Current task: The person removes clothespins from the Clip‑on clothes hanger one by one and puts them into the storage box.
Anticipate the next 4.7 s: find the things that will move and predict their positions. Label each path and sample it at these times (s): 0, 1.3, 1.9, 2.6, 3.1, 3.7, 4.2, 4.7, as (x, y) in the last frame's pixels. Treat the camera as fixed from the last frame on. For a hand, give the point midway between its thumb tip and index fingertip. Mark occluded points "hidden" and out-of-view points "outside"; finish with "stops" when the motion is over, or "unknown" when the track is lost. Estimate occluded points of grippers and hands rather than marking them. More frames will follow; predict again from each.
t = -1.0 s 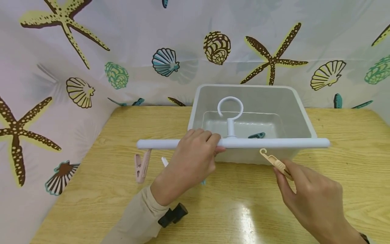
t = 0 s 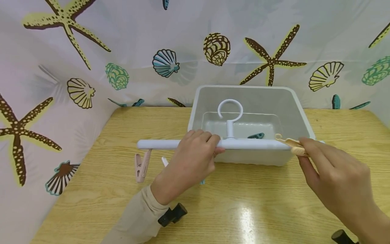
pale blue clip-on clothes hanger: (230, 143) (235, 149) (236, 150) (238, 148) (241, 144) (247, 140) (249, 142) (249, 143)
pale orange clothespin: (294, 147) (276, 119) (271, 115) hidden hidden hidden hidden hidden
light teal clothespin: (202, 182) (206, 187) (205, 188) (208, 186) (210, 183) (214, 181) stops
white clothespin: (165, 163) (169, 165) (169, 165) (170, 164) (173, 161) (176, 158) stops
left hand: (207, 144) (210, 149) (210, 150) (213, 145) (215, 146) (220, 143) stops
right hand: (280, 144) (262, 122) (256, 118) (256, 109) (254, 133) (262, 145) (262, 149) (264, 149)

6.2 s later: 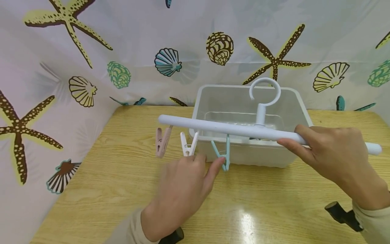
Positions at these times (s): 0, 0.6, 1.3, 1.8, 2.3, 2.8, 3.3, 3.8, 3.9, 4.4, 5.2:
pale blue clip-on clothes hanger: (260, 131) (258, 131) (257, 135) (257, 140) (256, 141) (257, 144) (259, 144) (265, 144) (266, 144) (266, 145) (269, 147)
light teal clothespin: (223, 155) (210, 144) (210, 141) (210, 150) (210, 153) (212, 158) (211, 161) (206, 145) (206, 141) (205, 124) (203, 114)
white clothespin: (189, 147) (185, 138) (181, 138) (182, 147) (183, 148) (188, 152) (188, 153) (194, 169) (195, 172) (195, 165) (197, 164)
left hand: (200, 164) (201, 143) (197, 142) (200, 151) (198, 154) (196, 162) (196, 166) (193, 149) (193, 145) (191, 130) (188, 121)
right hand: (277, 143) (275, 144) (271, 148) (275, 147) (273, 150) (274, 152) (276, 152) (283, 153) (283, 153) (283, 154) (285, 155)

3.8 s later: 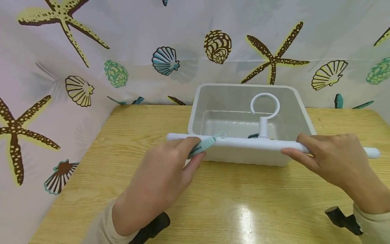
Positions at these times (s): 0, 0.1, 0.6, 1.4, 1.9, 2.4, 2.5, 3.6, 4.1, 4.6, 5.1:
pale blue clip-on clothes hanger: (263, 143) (264, 144) (264, 144) (267, 146) (267, 147) (269, 148) (269, 148) (270, 152) (270, 153) (269, 153) (268, 149)
light teal clothespin: (204, 145) (203, 141) (203, 124) (200, 113) (196, 108) (201, 107) (201, 107) (206, 113) (206, 116) (225, 135) (225, 135)
left hand: (191, 148) (191, 145) (189, 130) (186, 121) (182, 116) (186, 116) (186, 116) (191, 119) (191, 122) (188, 125) (189, 135)
right hand: (281, 152) (281, 152) (281, 153) (283, 154) (283, 155) (286, 156) (286, 156) (287, 158) (288, 159) (286, 159) (285, 157)

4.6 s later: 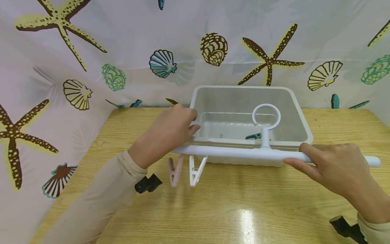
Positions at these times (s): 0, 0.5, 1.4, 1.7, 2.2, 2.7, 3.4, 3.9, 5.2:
pale blue clip-on clothes hanger: (265, 153) (264, 150) (262, 146) (261, 147) (260, 148) (259, 150) (260, 150) (261, 148) (253, 153)
white clothespin: (196, 171) (194, 168) (193, 162) (193, 163) (194, 166) (195, 167) (198, 166) (200, 166) (181, 160)
left hand: (185, 126) (185, 137) (177, 158) (175, 165) (179, 171) (184, 166) (192, 166) (195, 163) (175, 158)
right hand: (282, 159) (280, 158) (278, 154) (277, 154) (276, 156) (276, 157) (277, 158) (278, 157) (271, 162)

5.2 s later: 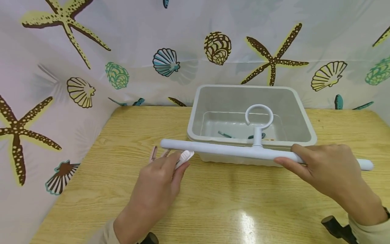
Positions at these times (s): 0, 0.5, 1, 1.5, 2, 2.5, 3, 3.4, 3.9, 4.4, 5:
pale blue clip-on clothes hanger: (257, 152) (258, 154) (258, 155) (259, 155) (261, 154) (265, 152) (265, 153) (264, 155) (264, 155) (265, 153) (261, 149)
white clothespin: (184, 159) (185, 165) (183, 167) (182, 168) (183, 169) (183, 169) (183, 166) (184, 165) (187, 160) (191, 155) (189, 142)
left hand: (178, 157) (179, 165) (177, 167) (176, 167) (176, 169) (175, 170) (174, 168) (176, 167) (177, 164) (182, 158) (180, 146)

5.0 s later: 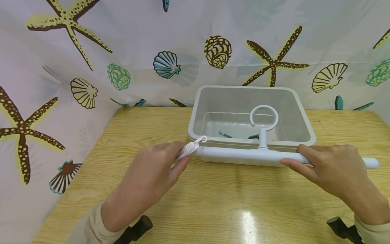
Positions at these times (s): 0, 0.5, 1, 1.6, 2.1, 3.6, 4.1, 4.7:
pale blue clip-on clothes hanger: (263, 155) (262, 156) (257, 164) stops
white clothespin: (190, 148) (193, 146) (191, 146) (193, 140) (194, 132) (193, 126) (195, 126) (250, 132)
left hand: (181, 152) (183, 150) (179, 150) (181, 144) (182, 138) (182, 132) stops
right hand: (280, 161) (279, 163) (274, 171) (274, 170) stops

